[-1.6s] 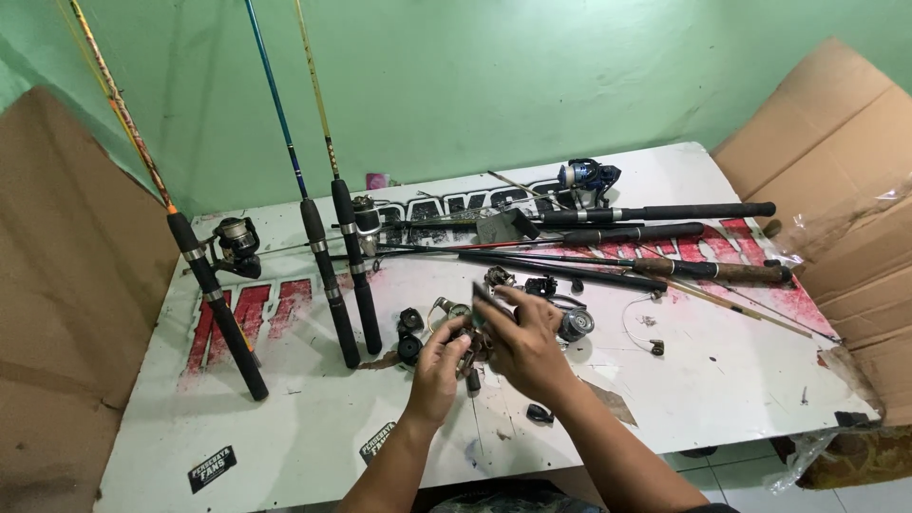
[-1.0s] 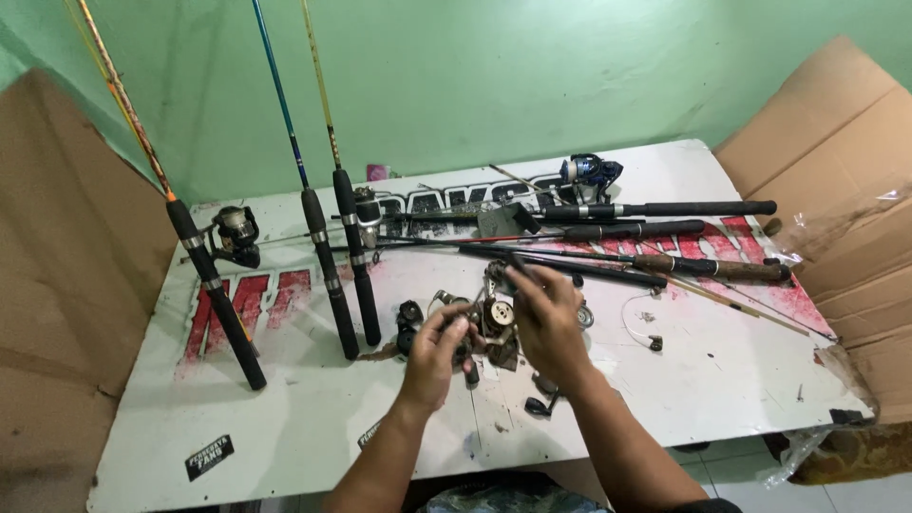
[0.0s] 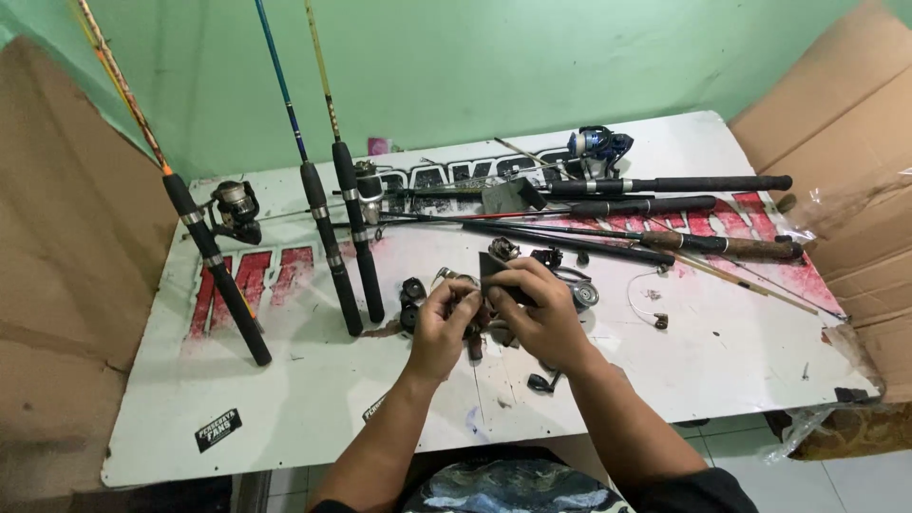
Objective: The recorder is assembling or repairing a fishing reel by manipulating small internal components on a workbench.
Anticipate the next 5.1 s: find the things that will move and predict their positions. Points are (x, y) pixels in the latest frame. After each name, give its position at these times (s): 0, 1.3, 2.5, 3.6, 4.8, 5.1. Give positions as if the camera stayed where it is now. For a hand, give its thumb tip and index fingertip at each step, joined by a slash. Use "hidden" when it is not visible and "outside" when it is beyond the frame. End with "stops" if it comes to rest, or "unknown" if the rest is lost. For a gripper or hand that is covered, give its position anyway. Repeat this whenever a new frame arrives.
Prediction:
small dark sandpaper piece: (493, 268) (510, 275) (494, 261) (506, 277) (512, 273) (514, 274)
right hand: (489, 290)/(484, 282) (491, 273)/(486, 261) (487, 285)/(483, 274) (489, 281)/(486, 269) stops

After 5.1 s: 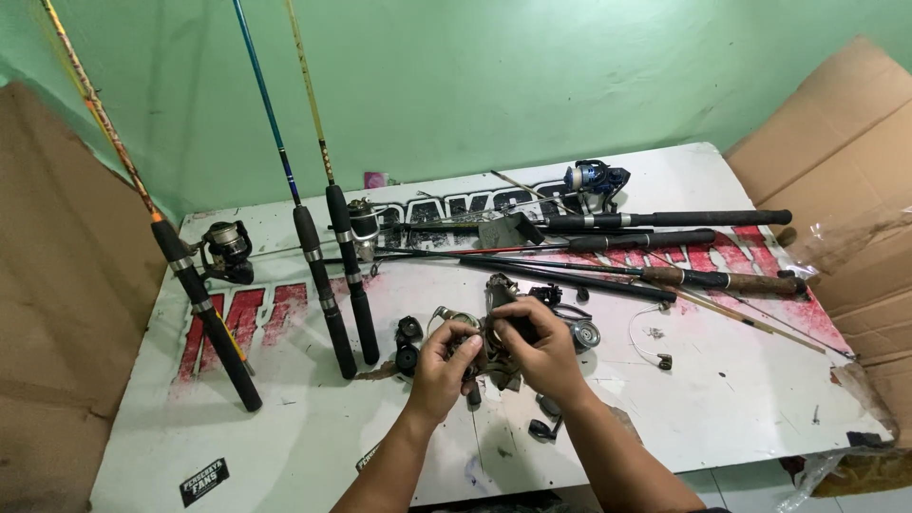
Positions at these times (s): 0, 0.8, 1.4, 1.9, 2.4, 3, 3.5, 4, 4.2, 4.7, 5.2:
metallic fishing reel body with shaft: (465, 349) (467, 362) stops
small dark sandpaper piece: (516, 326) (516, 339) (497, 341) (496, 336) (490, 341) (490, 332) (494, 338) (493, 343) (496, 342) (497, 336) (494, 325)
left hand: (473, 342)/(477, 339) (486, 361)/(489, 342) (485, 367)/(482, 348) (487, 367)/(484, 347) (482, 361)/(480, 349) (472, 351)/(477, 344) stops
right hand: (496, 331)/(492, 320) (496, 343)/(497, 312) (498, 354)/(485, 330) (495, 353)/(483, 331) (500, 353)/(490, 328) (492, 357)/(482, 335) (499, 351)/(496, 323) (503, 350)/(492, 323) (503, 352)/(496, 324) (506, 343)/(497, 317) (497, 350)/(487, 323)

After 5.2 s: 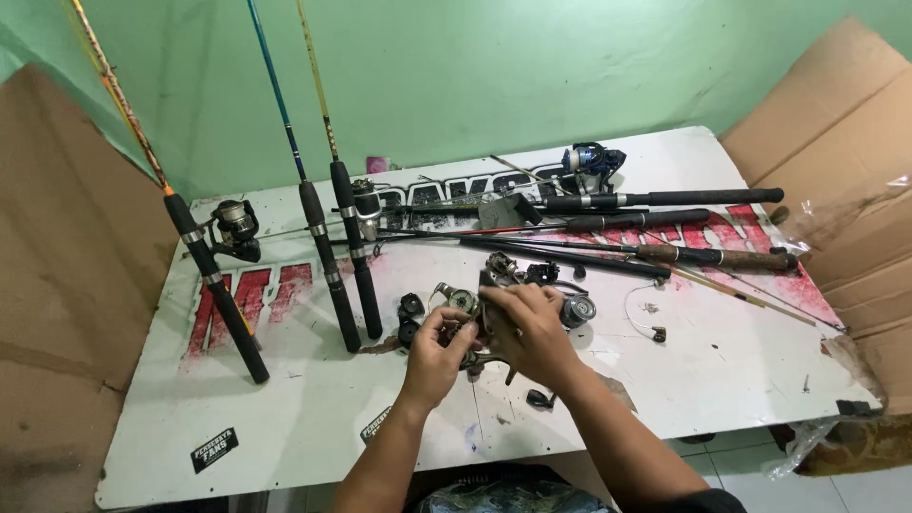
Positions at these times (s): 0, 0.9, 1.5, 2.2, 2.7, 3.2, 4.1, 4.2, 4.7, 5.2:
metallic fishing reel body with shaft: (459, 336) (452, 327) (459, 308) (450, 317) (453, 323) stops
small dark sandpaper piece: (486, 295) (524, 299) (504, 304) (479, 310) (486, 309) (493, 308) (481, 314) (498, 307) (491, 309) (480, 306)
left hand: (471, 325)/(471, 322) (441, 305)/(447, 292) (474, 318)/(447, 284) (477, 325)/(443, 297) (478, 330)/(446, 307) (482, 333)/(448, 311) (479, 332)/(451, 307) (484, 344)/(451, 307) (485, 346)/(452, 308) (480, 338)/(451, 303)
right hand: (489, 319)/(479, 292) (513, 307)/(508, 278) (497, 308)/(495, 285) (487, 325)/(472, 300) (502, 324)/(483, 295) (501, 327)/(489, 294) (490, 338)/(471, 303) (497, 333)/(485, 296) (495, 334)/(486, 294) (490, 335)/(474, 301)

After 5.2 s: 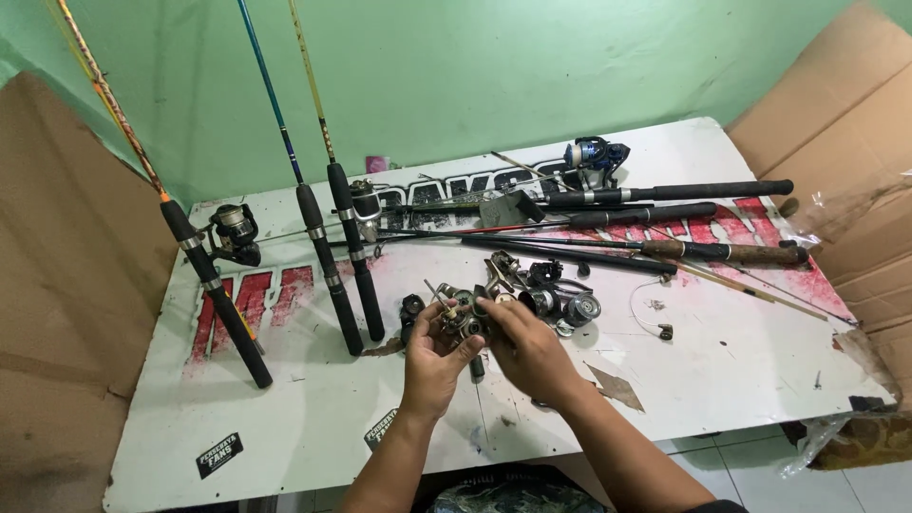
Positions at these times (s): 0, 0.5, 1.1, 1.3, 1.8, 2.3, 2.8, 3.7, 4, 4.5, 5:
metallic fishing reel body with shaft: (465, 325) (462, 319) (468, 317) (468, 316) (475, 313) (470, 314) (465, 312) (454, 321) (454, 315) stops
small dark sandpaper piece: (484, 306) (495, 304) (498, 308) (496, 311) (502, 314) (496, 317) (491, 322) (473, 323) stops
left hand: (484, 340)/(455, 304) (471, 330)/(446, 302) (487, 335)/(457, 309) (487, 332)/(455, 308) (494, 327)/(463, 304) (485, 327)/(460, 304) (467, 320)/(446, 290) (460, 323)/(459, 305) (455, 316)/(461, 304) (450, 315)/(458, 302) (438, 316)/(460, 299)
right hand: (495, 335)/(478, 302) (499, 321)/(488, 292) (498, 324)/(489, 297) (494, 324)/(483, 294) (496, 330)/(486, 298) (497, 334)/(485, 299) (483, 341)/(480, 306) (483, 343)/(473, 312) (481, 342)/(470, 314) (479, 341)/(469, 312) (481, 346)/(469, 319)

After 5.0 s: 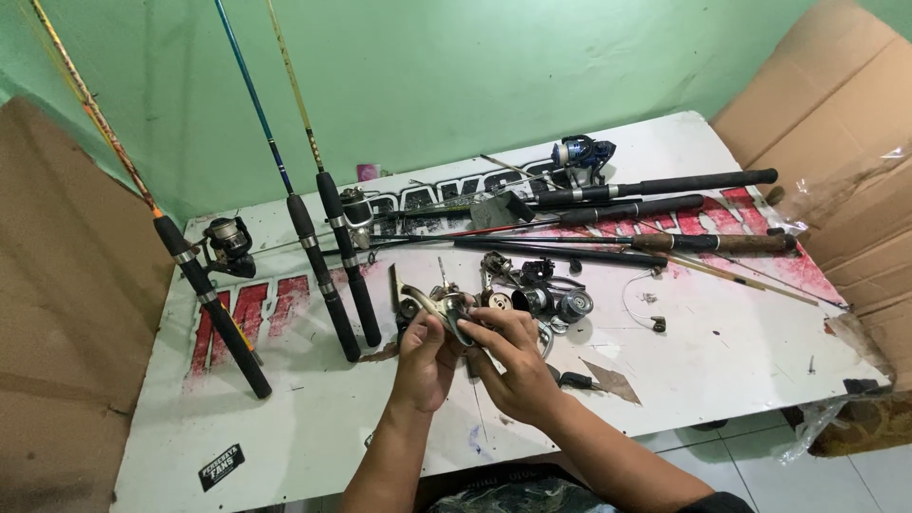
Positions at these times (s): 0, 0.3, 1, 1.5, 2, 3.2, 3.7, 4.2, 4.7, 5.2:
metallic fishing reel body with shaft: (443, 313) (446, 320) (447, 313) (451, 312) (453, 313) (440, 331) (436, 330) (444, 341) stops
small dark sandpaper piece: (459, 326) (462, 325) (466, 311) (468, 310) (473, 311) (479, 309) (471, 308) (488, 318) (485, 324) (489, 317)
left hand: (429, 319)/(451, 302) (449, 325)/(464, 307) (443, 329)/(446, 300) (447, 330)/(453, 306) (461, 322)/(469, 296) (445, 321)/(460, 318) (441, 320)/(451, 312) (469, 335)/(473, 332) (473, 339)/(471, 337) (475, 329)/(471, 334)
right hand: (472, 346)/(458, 320) (469, 342)/(457, 318) (471, 339)/(460, 314) (479, 331)/(467, 306) (480, 331)/(468, 308) (497, 326)/(474, 305) (486, 331)/(464, 305) (489, 328)/(489, 309) (488, 336)/(485, 326) (494, 326)/(488, 316)

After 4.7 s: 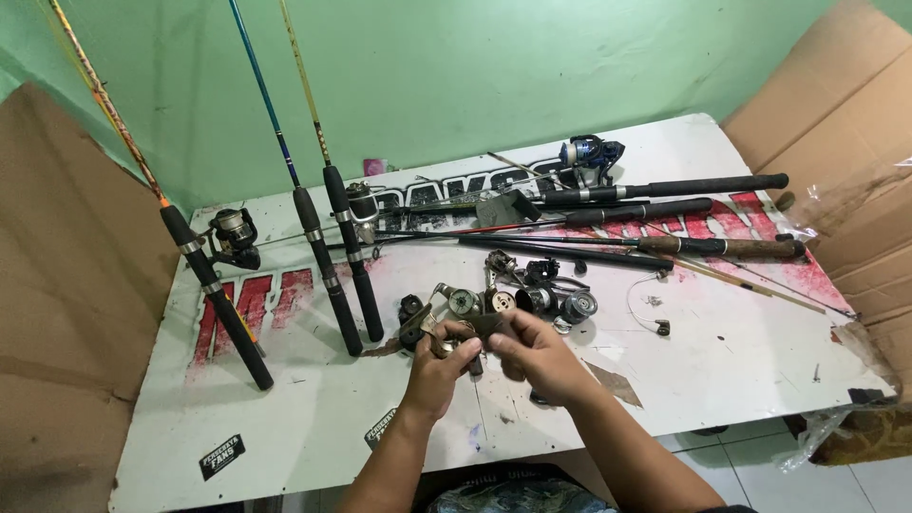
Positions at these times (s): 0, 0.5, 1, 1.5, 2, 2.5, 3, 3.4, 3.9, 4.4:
small dark sandpaper piece: (489, 326) (492, 319) (522, 286) (488, 311) (480, 307) (501, 291) (499, 319) (495, 310) (484, 314) (487, 303)
left hand: (476, 341)/(474, 338) (478, 331)/(474, 335) (467, 319)/(472, 322) (472, 329)/(480, 327) (463, 322)/(472, 323) (467, 333)/(472, 319) (480, 335)/(479, 330) (482, 333)/(476, 325) (471, 327)/(474, 322) (466, 322)/(475, 316)
right hand: (491, 339)/(488, 329) (498, 328)/(491, 318) (530, 302)/(523, 282) (501, 333)/(487, 307) (488, 333)/(474, 310) (502, 319)/(494, 290) (501, 331)/(495, 310) (502, 324)/(493, 311) (497, 334)/(485, 308) (496, 329)/(486, 301)

